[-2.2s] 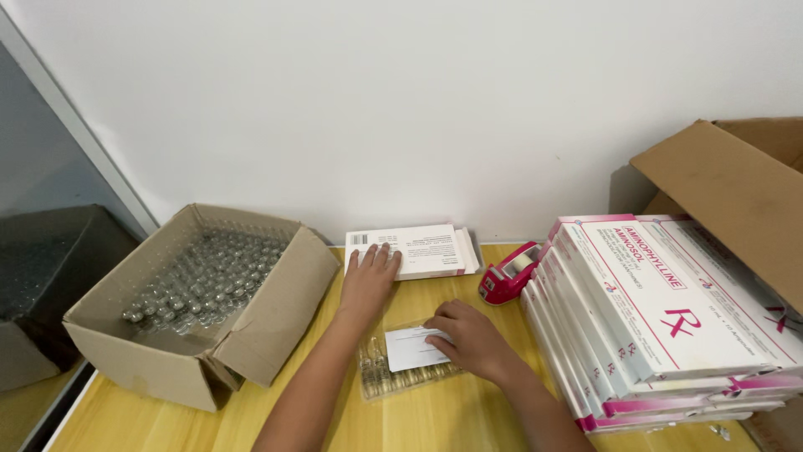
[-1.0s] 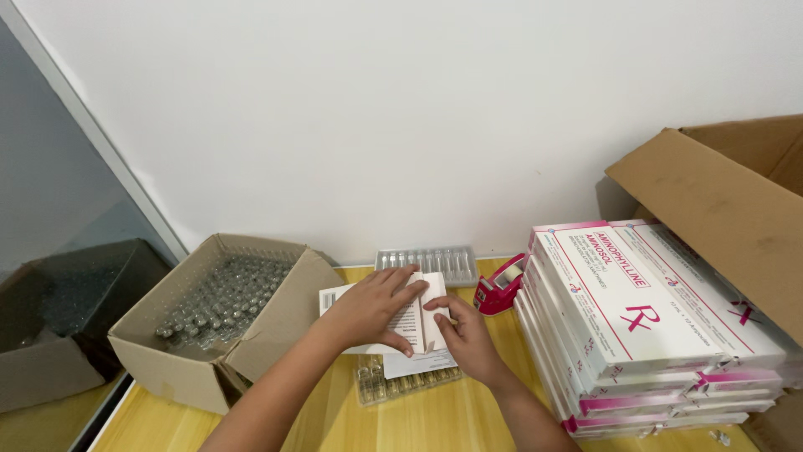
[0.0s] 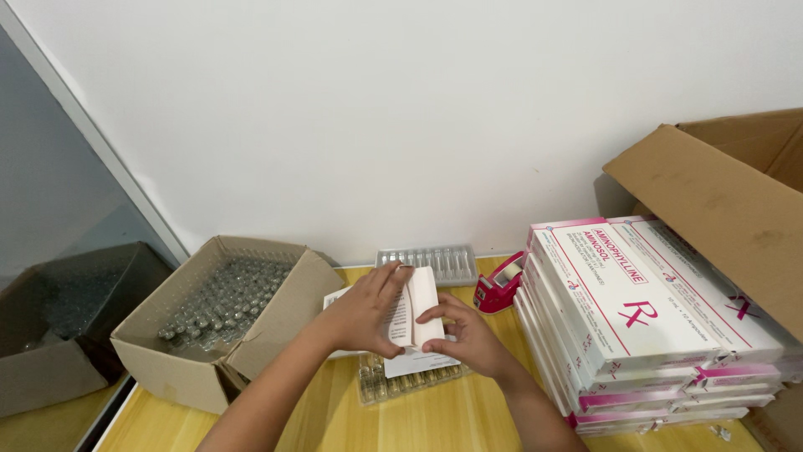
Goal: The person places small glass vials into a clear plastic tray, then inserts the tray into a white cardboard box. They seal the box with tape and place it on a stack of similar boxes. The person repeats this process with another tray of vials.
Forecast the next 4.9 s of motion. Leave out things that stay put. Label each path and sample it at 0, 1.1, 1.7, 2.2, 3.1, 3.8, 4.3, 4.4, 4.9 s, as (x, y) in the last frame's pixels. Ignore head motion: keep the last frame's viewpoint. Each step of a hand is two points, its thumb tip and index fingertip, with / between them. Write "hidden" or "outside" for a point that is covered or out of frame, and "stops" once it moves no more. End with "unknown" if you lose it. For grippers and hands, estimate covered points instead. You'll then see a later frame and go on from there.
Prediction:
white and pink medicine box: (391, 314) (393, 305) (385, 314) (369, 320) (282, 412) stops
clear tray of vials with paper leaflet: (412, 372) (412, 372) (412, 372) (412, 372) (415, 332) (401, 370) stops
left hand: (400, 354)/(406, 267) (411, 352)/(399, 263) (426, 364)/(426, 284) (410, 362)/(400, 274) (348, 429)/(331, 352) (350, 435)/(332, 362) (347, 434)/(337, 358) (347, 432)/(336, 360) (347, 429)/(331, 354)
right hand: (422, 346)/(419, 321) (430, 314)/(433, 293) (427, 322)/(430, 322) (422, 326)/(421, 311) (420, 372)/(406, 329) (415, 411)/(389, 370) (414, 410)/(388, 370) (415, 412)/(388, 372) (415, 406)/(389, 364)

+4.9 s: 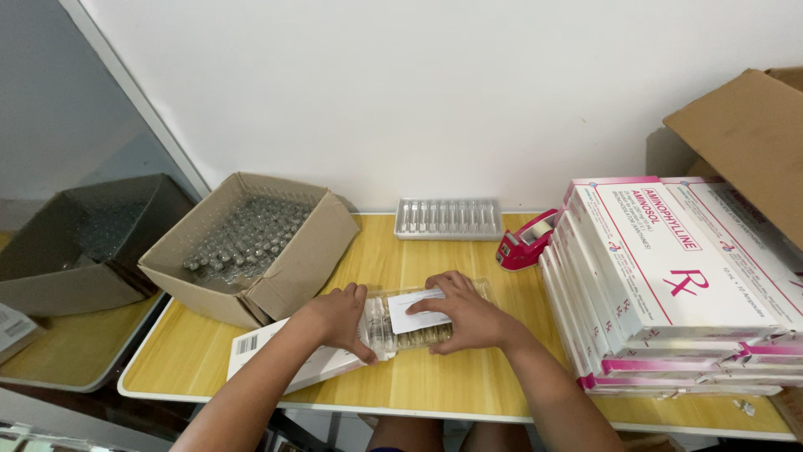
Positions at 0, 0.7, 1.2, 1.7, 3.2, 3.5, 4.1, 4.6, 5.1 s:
white and pink medicine box: (304, 348) (315, 351) (322, 351) (333, 348) (410, 251) (404, 249) stops
clear tray of vials with paper leaflet: (425, 318) (422, 329) (429, 330) (405, 333) (401, 239) (384, 223) hidden hidden hidden
left hand: (368, 370)/(354, 300) (383, 379)/(372, 307) (394, 380)/(385, 306) (401, 368)/(387, 297) (439, 267)/(367, 183) (421, 241)/(368, 195) (428, 243)/(369, 195) (428, 237)/(366, 197) (427, 234)/(365, 199)
right hand: (435, 354)/(411, 313) (438, 366)/(406, 327) (442, 306)/(457, 271) (418, 311)/(417, 304) (462, 267)/(455, 256) (460, 266)/(456, 251) (418, 221)/(410, 205) (415, 208)/(406, 200) (413, 216)/(407, 204)

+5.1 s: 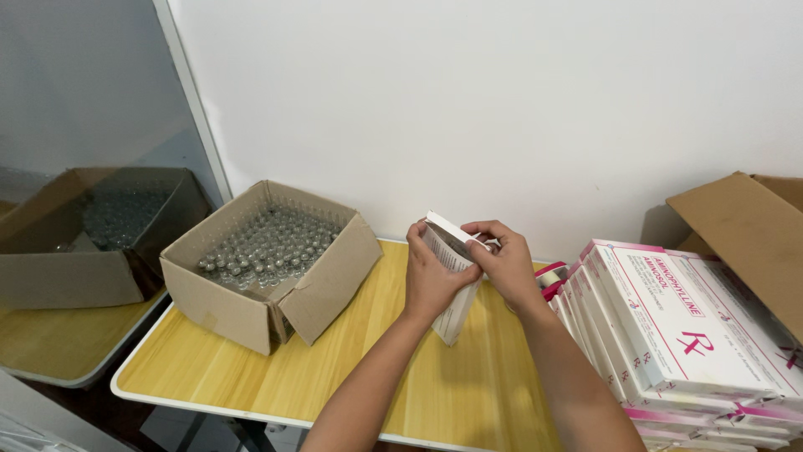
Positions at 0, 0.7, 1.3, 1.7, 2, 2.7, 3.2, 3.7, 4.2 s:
white and pink medicine box: (452, 276) (452, 279) (452, 277) (453, 283) (446, 284) (431, 259) (428, 251) (434, 256) (435, 259)
pink tape dispenser: (550, 280) (550, 280) (550, 280) (550, 280) (550, 280) (545, 284) (537, 289) (496, 312) (492, 301)
left hand: (482, 264)/(423, 222) (479, 263)/(436, 229) (487, 262)/(431, 233) (460, 261)/(433, 232) (436, 265)/(411, 240) (421, 251)/(407, 240) (417, 250)/(404, 242) (421, 257)/(406, 247) (424, 263)/(407, 250)
right hand: (470, 246)/(463, 234) (468, 248)/(461, 238) (474, 252)/(458, 245) (483, 263)/(480, 256) (467, 285)/(492, 253) (518, 287)/(533, 289) (518, 296)/(524, 295) (500, 339)/(500, 333) (502, 311)/(500, 313)

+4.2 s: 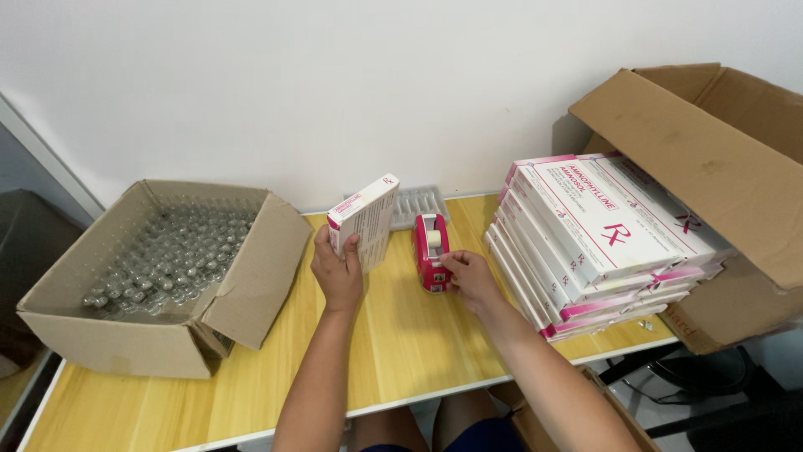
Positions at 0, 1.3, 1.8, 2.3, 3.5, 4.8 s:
right hand: (443, 258)/(442, 261) (449, 268)/(446, 272) (450, 273)/(445, 276) (447, 277)/(447, 278) (442, 293)/(442, 295) (367, 200)/(374, 195)

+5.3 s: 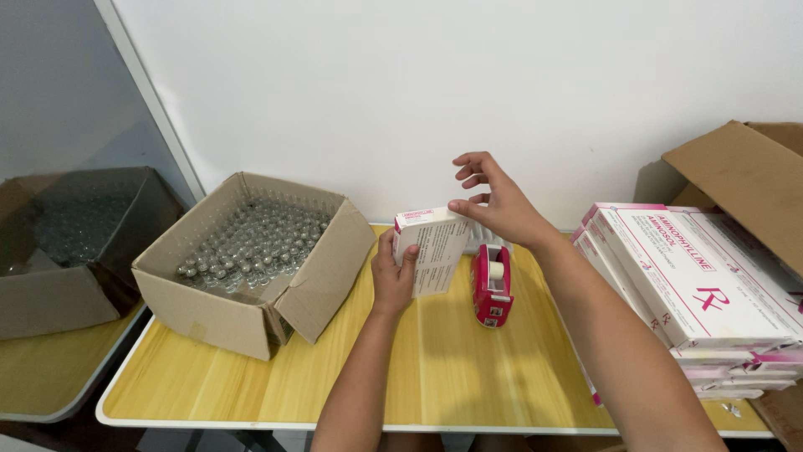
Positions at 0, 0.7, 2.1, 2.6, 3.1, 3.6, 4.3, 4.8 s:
white and pink medicine box: (432, 249) (436, 249) (772, 270) (784, 273) (800, 276) (802, 269) (755, 250) (755, 250)
large brown cardboard carton: (758, 201) (758, 201) (758, 201) (758, 201) outside outside outside outside
left hand: (416, 243)/(404, 232) (431, 254)/(411, 237) (681, 270)/(634, 225) (671, 278)/(644, 229) (768, 319)/(779, 284) outside/(794, 283) outside/(791, 263) outside
right hand: (450, 207)/(456, 164) (455, 236)/(458, 200) (721, 314)/(743, 275) (747, 321)/(762, 291) outside outside outside outside

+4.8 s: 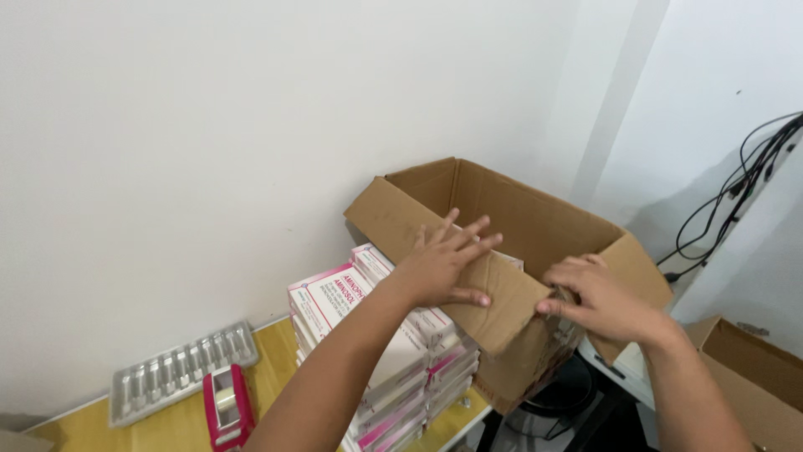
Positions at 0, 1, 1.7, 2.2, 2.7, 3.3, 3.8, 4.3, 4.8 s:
pink tape dispenser: (228, 408) (228, 408) (228, 408) (228, 408) (228, 408) (228, 408) (220, 415) (248, 389) (265, 350)
large brown cardboard carton: (502, 257) (512, 250) (498, 264) (494, 276) (424, 227) stops
white and pink medicine box: hidden hidden hidden (496, 216) (499, 144) (20, 443) outside outside outside
left hand: (490, 308)/(495, 239) (529, 322)/(525, 260) (508, 319)/(504, 256) (509, 315)/(504, 253) (493, 301)/(414, 217) (63, 427)/(1, 401) (80, 422)/(57, 390) (96, 427)/(84, 396) (134, 410)/(134, 401)
right hand: (537, 308)/(541, 292) (492, 285)/(483, 276) (499, 283)/(478, 271) (479, 178)/(475, 171) (538, 180)/(586, 162) (144, 421)/(154, 388) (171, 423)/(196, 367) (219, 426)/(219, 374) (237, 375)/(234, 346)

